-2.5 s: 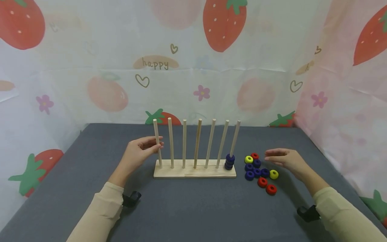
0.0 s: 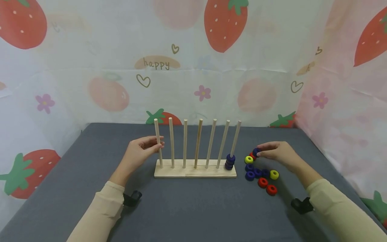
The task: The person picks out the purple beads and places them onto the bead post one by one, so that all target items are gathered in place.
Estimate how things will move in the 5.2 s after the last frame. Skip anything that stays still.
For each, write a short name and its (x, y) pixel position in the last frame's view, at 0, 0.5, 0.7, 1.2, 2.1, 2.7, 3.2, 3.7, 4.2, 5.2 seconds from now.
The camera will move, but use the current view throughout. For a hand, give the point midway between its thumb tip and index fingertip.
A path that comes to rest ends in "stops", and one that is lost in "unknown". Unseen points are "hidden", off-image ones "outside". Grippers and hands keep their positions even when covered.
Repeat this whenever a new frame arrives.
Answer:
purple bead: (256, 152) (256, 140) (255, 138) (252, 131) (248, 121) (245, 118) (243, 118) (241, 119) (232, 154) (232, 154)
right hand: (249, 148) (249, 137) (248, 134) (246, 128) (243, 119) (241, 117) (239, 117) (236, 118) (236, 123) (251, 146)

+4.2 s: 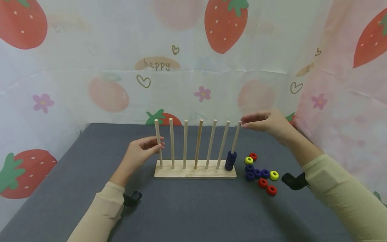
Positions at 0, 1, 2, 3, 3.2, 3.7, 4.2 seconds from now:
purple bead: (265, 173) (265, 173) (265, 173) (265, 173) (266, 171) (264, 156) (262, 145)
right hand: (236, 123) (251, 146) (260, 162) (256, 169) (257, 166) (257, 151) (255, 140)

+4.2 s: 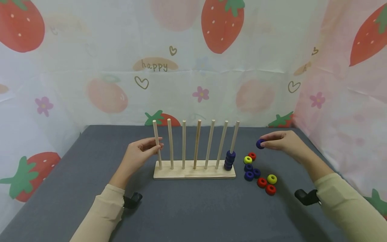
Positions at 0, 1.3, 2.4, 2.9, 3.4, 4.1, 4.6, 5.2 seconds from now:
purple bead: (261, 144) (247, 120) (238, 121) (232, 149) stops
right hand: (254, 140) (241, 118) (233, 119) (238, 123) (250, 138) (254, 153) (252, 159) (249, 162)

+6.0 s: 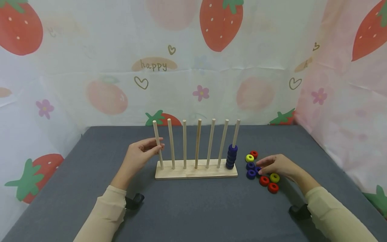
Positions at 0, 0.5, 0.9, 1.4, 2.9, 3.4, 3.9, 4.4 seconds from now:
purple bead: (259, 171) (258, 168) (258, 161) (258, 151) (252, 122) (245, 116) (240, 116) (239, 117)
right hand: (249, 166) (250, 164) (250, 156) (250, 147) (245, 120) (239, 115) (234, 115) (232, 116)

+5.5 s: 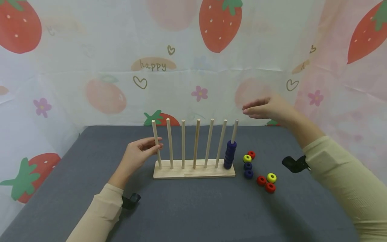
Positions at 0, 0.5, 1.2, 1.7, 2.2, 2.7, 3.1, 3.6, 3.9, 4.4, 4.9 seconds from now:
purple bead: (248, 166) (248, 166) (248, 166) (248, 166) (248, 166) (248, 166) (249, 163) (250, 148) (249, 139) (248, 128) (246, 121)
right hand: (237, 111) (242, 125) (241, 143) (243, 152) (243, 159) (241, 163) (242, 160) (243, 144) (242, 135) (243, 125) (240, 119)

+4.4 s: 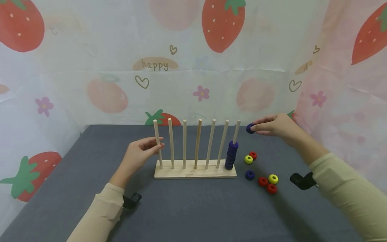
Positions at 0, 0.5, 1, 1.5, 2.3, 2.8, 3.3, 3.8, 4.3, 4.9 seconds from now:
purple bead: (250, 128) (248, 122) (245, 117) (241, 117) (234, 140) stops
purple bead: (250, 175) (250, 175) (250, 175) (250, 175) (250, 175) (250, 175) (250, 175) (250, 175) (249, 175) (251, 157)
right hand: (245, 126) (242, 120) (240, 115) (236, 116) (239, 134) (243, 151) (243, 160) (243, 168) (242, 170) (244, 152)

